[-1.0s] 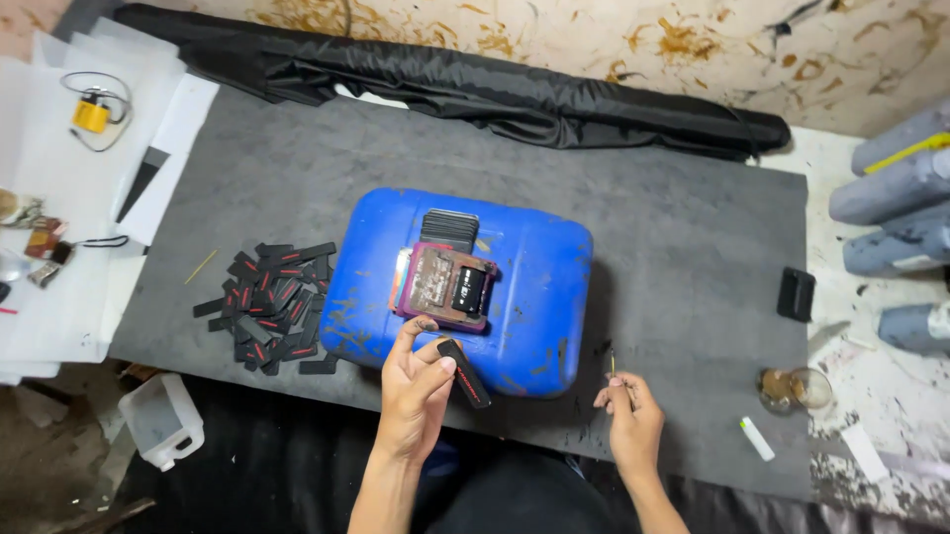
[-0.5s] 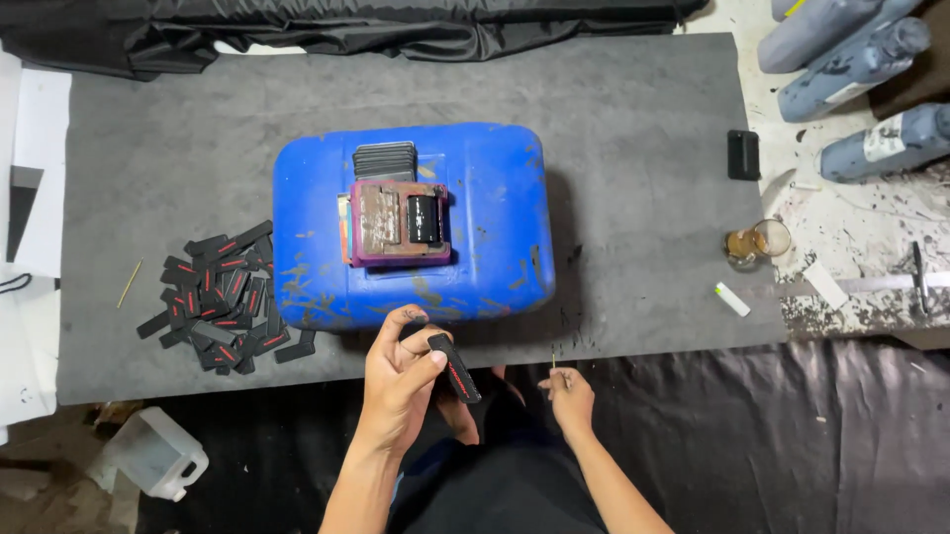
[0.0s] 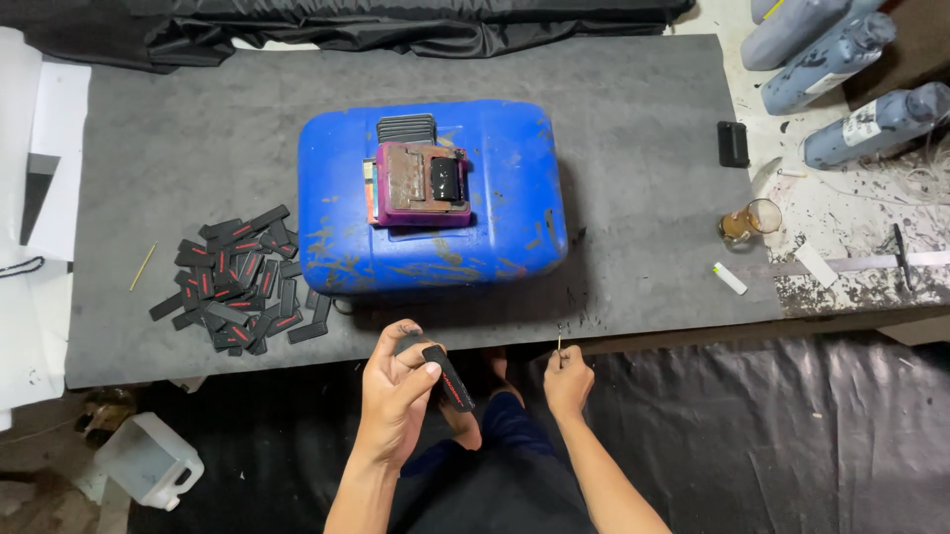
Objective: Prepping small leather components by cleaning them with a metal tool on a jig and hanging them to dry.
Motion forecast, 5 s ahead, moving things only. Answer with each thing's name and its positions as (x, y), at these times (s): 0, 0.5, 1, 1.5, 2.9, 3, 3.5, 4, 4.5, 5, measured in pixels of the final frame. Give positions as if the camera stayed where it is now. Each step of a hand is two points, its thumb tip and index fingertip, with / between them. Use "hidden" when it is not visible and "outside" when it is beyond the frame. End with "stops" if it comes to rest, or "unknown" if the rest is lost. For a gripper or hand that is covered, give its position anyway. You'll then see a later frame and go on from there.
black leather piece with red stripe: (448, 380) (459, 370) (465, 364) (477, 354) (490, 387) (484, 405) (469, 438) (462, 431) (462, 379) (482, 362)
thin brass stick tool: (561, 352) (535, 350) (554, 327) (511, 371) (550, 349) (542, 361) (487, 411) (488, 412) (571, 338) (522, 300)
left hand: (437, 364)/(418, 332) (448, 358)/(425, 324) (459, 359)/(431, 349) (471, 349)/(456, 331) (484, 379)/(466, 312) (481, 400)/(473, 323) (468, 447)/(484, 354) (459, 442)/(475, 348) (457, 372)/(452, 312) (478, 353)/(458, 301)
right hand: (558, 352)/(560, 363) (536, 357)/(532, 367) (559, 353)/(556, 345) (531, 390)/(532, 381) (566, 361)/(550, 355) (563, 366)/(545, 363) (514, 412)/(505, 412) (510, 410)/(503, 412) (577, 355)/(562, 345) (511, 375)/(501, 352)

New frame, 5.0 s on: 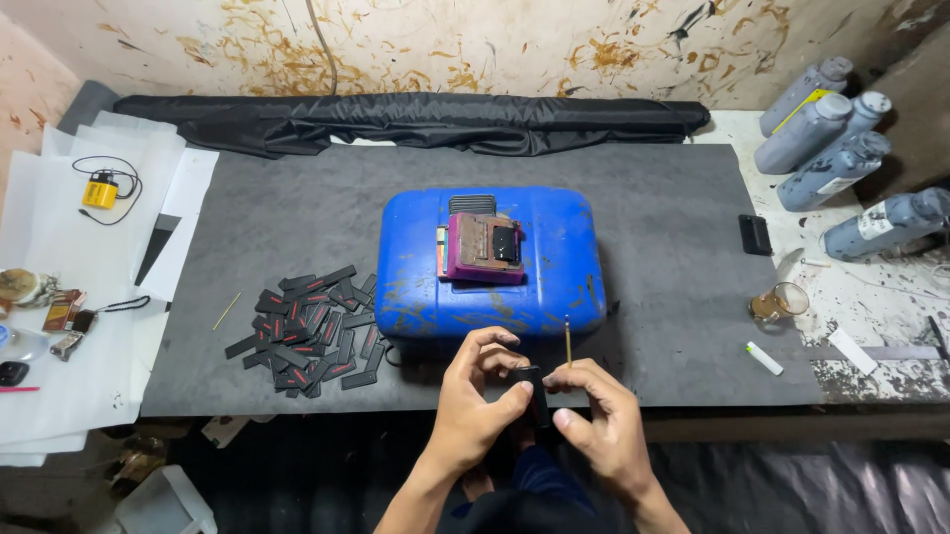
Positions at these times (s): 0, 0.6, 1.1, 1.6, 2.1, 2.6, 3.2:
black leather piece with red stripe: (533, 396) (548, 404) (562, 411) (556, 412) (542, 409) (508, 399) (476, 379)
thin brass stick tool: (568, 343) (559, 351) (569, 349) (553, 374) (619, 323) (655, 351) (621, 345)
left hand: (530, 387)/(513, 342) (532, 417)/(528, 364) (540, 420)/(514, 354) (541, 425)/(547, 364) (515, 417)/(496, 373) (477, 402)/(444, 362) (452, 380)/(425, 341)
right hand: (559, 408)/(548, 390) (557, 408)/(559, 408) (561, 405)/(566, 407) (552, 422)/(559, 421) (586, 403)/(591, 365) (632, 396)/(624, 372) (615, 361)/(636, 400)

